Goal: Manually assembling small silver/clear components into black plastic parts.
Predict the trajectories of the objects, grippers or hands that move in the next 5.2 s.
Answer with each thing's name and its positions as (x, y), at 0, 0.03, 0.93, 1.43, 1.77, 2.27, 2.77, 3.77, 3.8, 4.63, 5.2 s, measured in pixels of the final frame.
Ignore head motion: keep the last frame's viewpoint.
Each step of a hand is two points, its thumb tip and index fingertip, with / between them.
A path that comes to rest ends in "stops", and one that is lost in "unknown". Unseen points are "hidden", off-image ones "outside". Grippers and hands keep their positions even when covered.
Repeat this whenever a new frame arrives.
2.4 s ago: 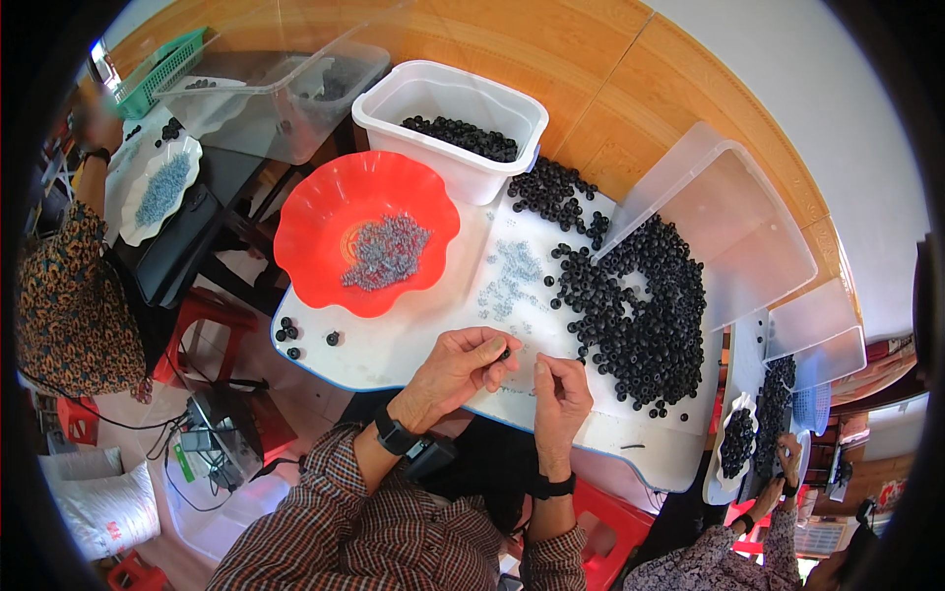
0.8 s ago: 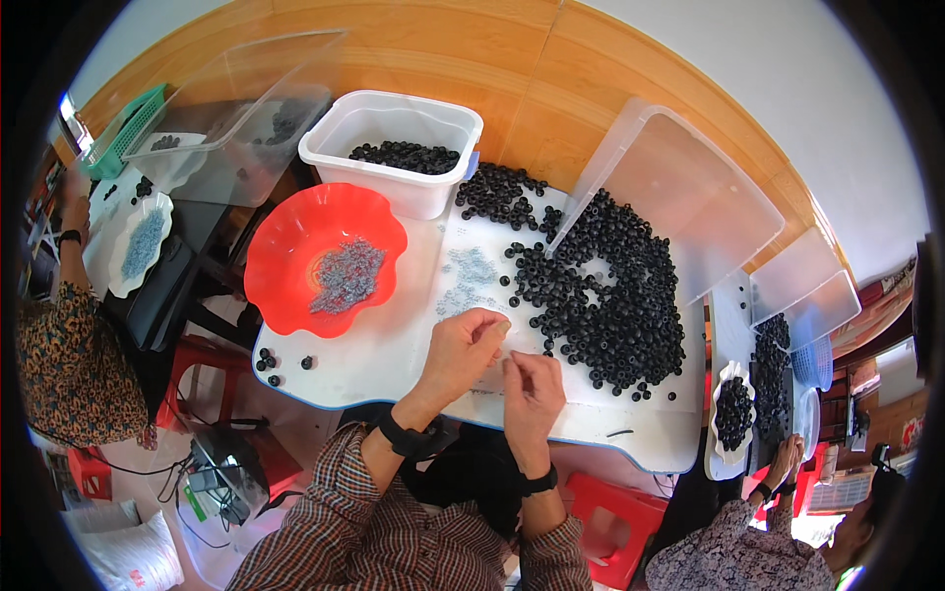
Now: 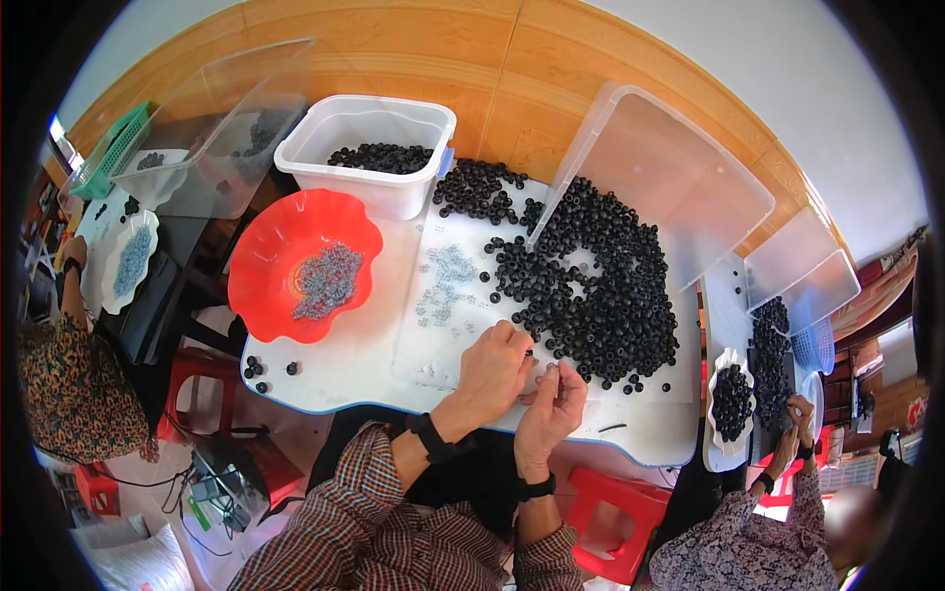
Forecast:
black round plastic part: (529, 353) (527, 352) (476, 354) (468, 356) (473, 362) (470, 368) stops
left hand: (531, 360)/(530, 342) (529, 360)/(528, 343) (463, 353)/(479, 341) (450, 353)/(469, 345) (458, 361)/(475, 352) (459, 368)/(473, 359) (457, 368)/(472, 363) (451, 362)/(466, 356) stops
right hand: (553, 371)/(559, 363) (552, 372)/(558, 364) (528, 373)/(532, 366) (487, 378)/(494, 367) (480, 374)/(486, 362) (471, 379)/(477, 365) (475, 378)/(479, 367) (560, 352)/(561, 346) (560, 352)/(561, 346) (551, 351)/(558, 344) (538, 368)/(541, 361)

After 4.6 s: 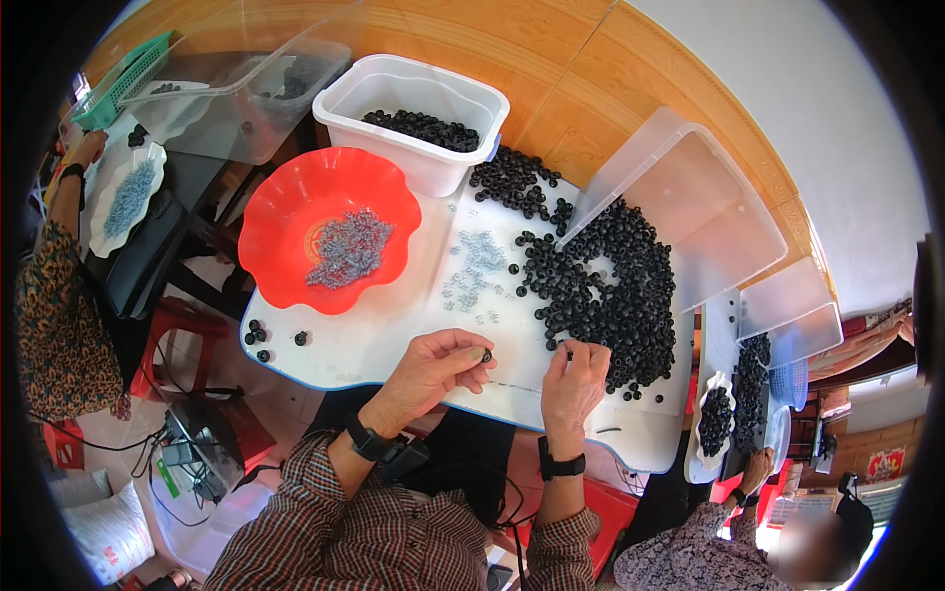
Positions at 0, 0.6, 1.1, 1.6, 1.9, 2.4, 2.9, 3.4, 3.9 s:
small black and silver insert: hidden (544, 358) (538, 356) (514, 360) (502, 361) (500, 358) (502, 358) hidden hidden
right hand: (563, 350)/(570, 345) (548, 365)/(552, 359) (538, 362)/(544, 351) (511, 370)/(517, 356) (499, 371)/(508, 358) (495, 368)/(505, 356) (498, 366)/(507, 354) stops

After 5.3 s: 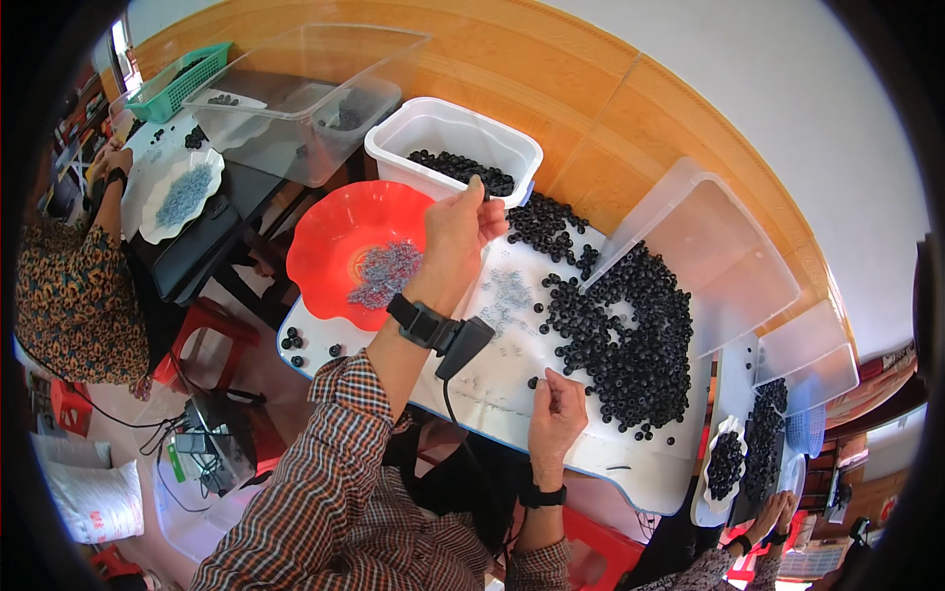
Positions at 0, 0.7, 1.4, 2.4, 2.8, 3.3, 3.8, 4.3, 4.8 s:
black round plastic part: (533, 383) (535, 382) (536, 389) (557, 383) (550, 382) (528, 377) (505, 372) (480, 366) (488, 375)
left hand: (480, 179)/(491, 192) (508, 343)/(516, 341) (528, 394)/(531, 386) (534, 383)/(539, 372) (514, 378)/(515, 365) (502, 383)/(506, 376) (481, 367)/(491, 357) (475, 364)/(487, 355) (479, 370)/(494, 367)
right hand: (544, 384)/(549, 373) (531, 388)/(544, 369) (542, 394)/(549, 375) (557, 391)/(573, 378) (547, 392)/(566, 379) (505, 396)/(523, 369) (509, 363)/(515, 355) (516, 371)/(518, 366) (501, 385)/(500, 381)

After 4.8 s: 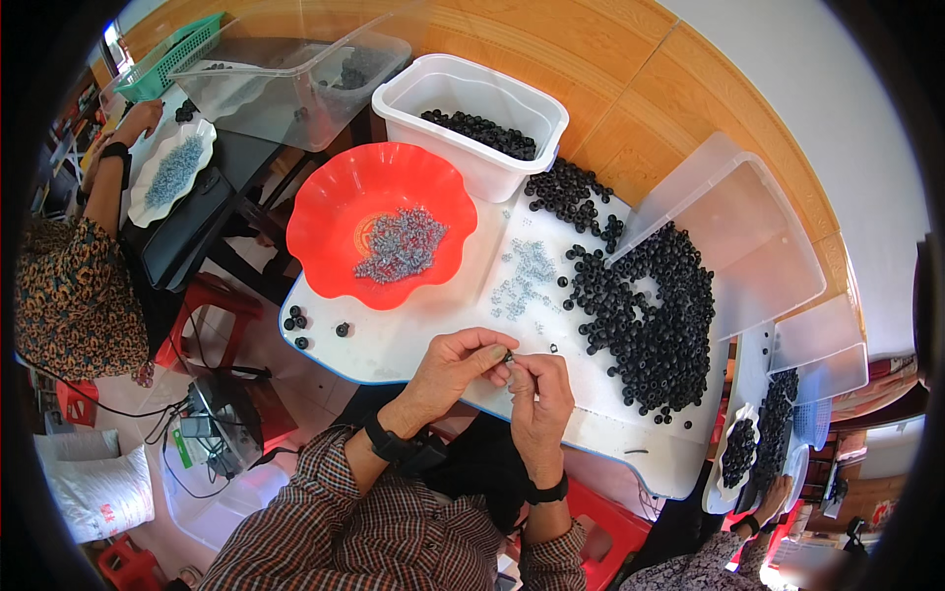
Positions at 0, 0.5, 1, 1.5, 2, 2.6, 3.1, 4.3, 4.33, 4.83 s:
black round plastic part: (508, 356) hidden hidden hidden (524, 359) (529, 362) (526, 360) (528, 365) stops
small black and silver insert: (554, 347) (554, 347) (554, 347) (554, 347) (554, 347) (538, 360) (537, 361) (534, 365) (534, 364) hidden
left hand: (498, 350)/(513, 346) (505, 366)/(518, 363) (502, 361)/(514, 360) (504, 364)/(513, 364) (516, 350)/(530, 348) (521, 353)/(534, 351) (518, 350)/(533, 350) (519, 356)/(530, 354) stops
right hand: (522, 366)/(521, 362) (515, 374)/(520, 377) (513, 372)/(515, 373) (512, 376)/(518, 377) (556, 359)/(563, 348) (543, 368)/(545, 351) (541, 367)/(544, 356) (536, 371)/(541, 364) stops

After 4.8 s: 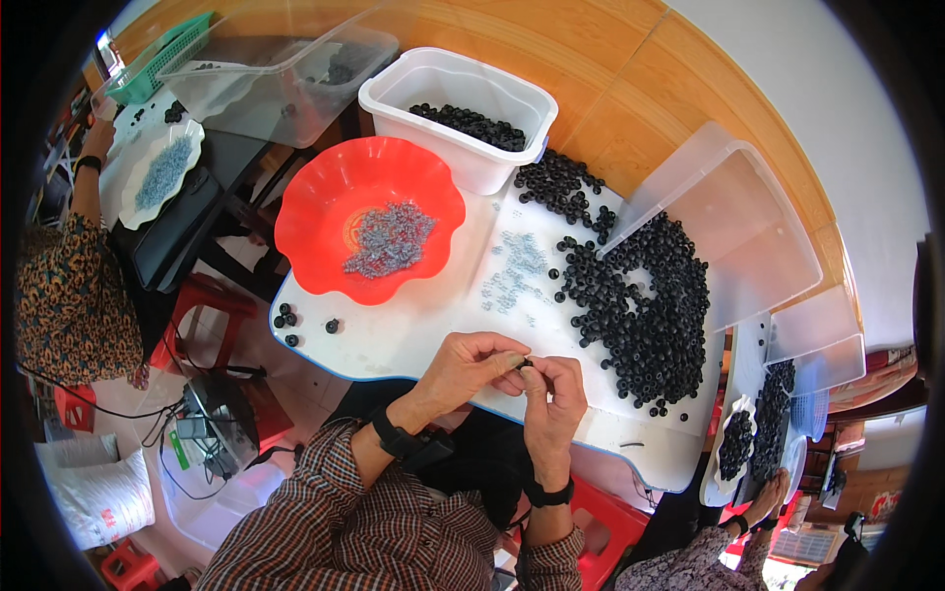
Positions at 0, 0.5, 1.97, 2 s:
black round plastic part: (526, 363) hidden (508, 340) (509, 338)
left hand: (515, 353)/(527, 352) (519, 357)/(525, 362) (501, 322)/(518, 329) (502, 320)/(519, 326)
right hand: (527, 368)/(536, 363) (519, 372)/(531, 369) (548, 352)/(553, 344) (550, 353)/(553, 345)

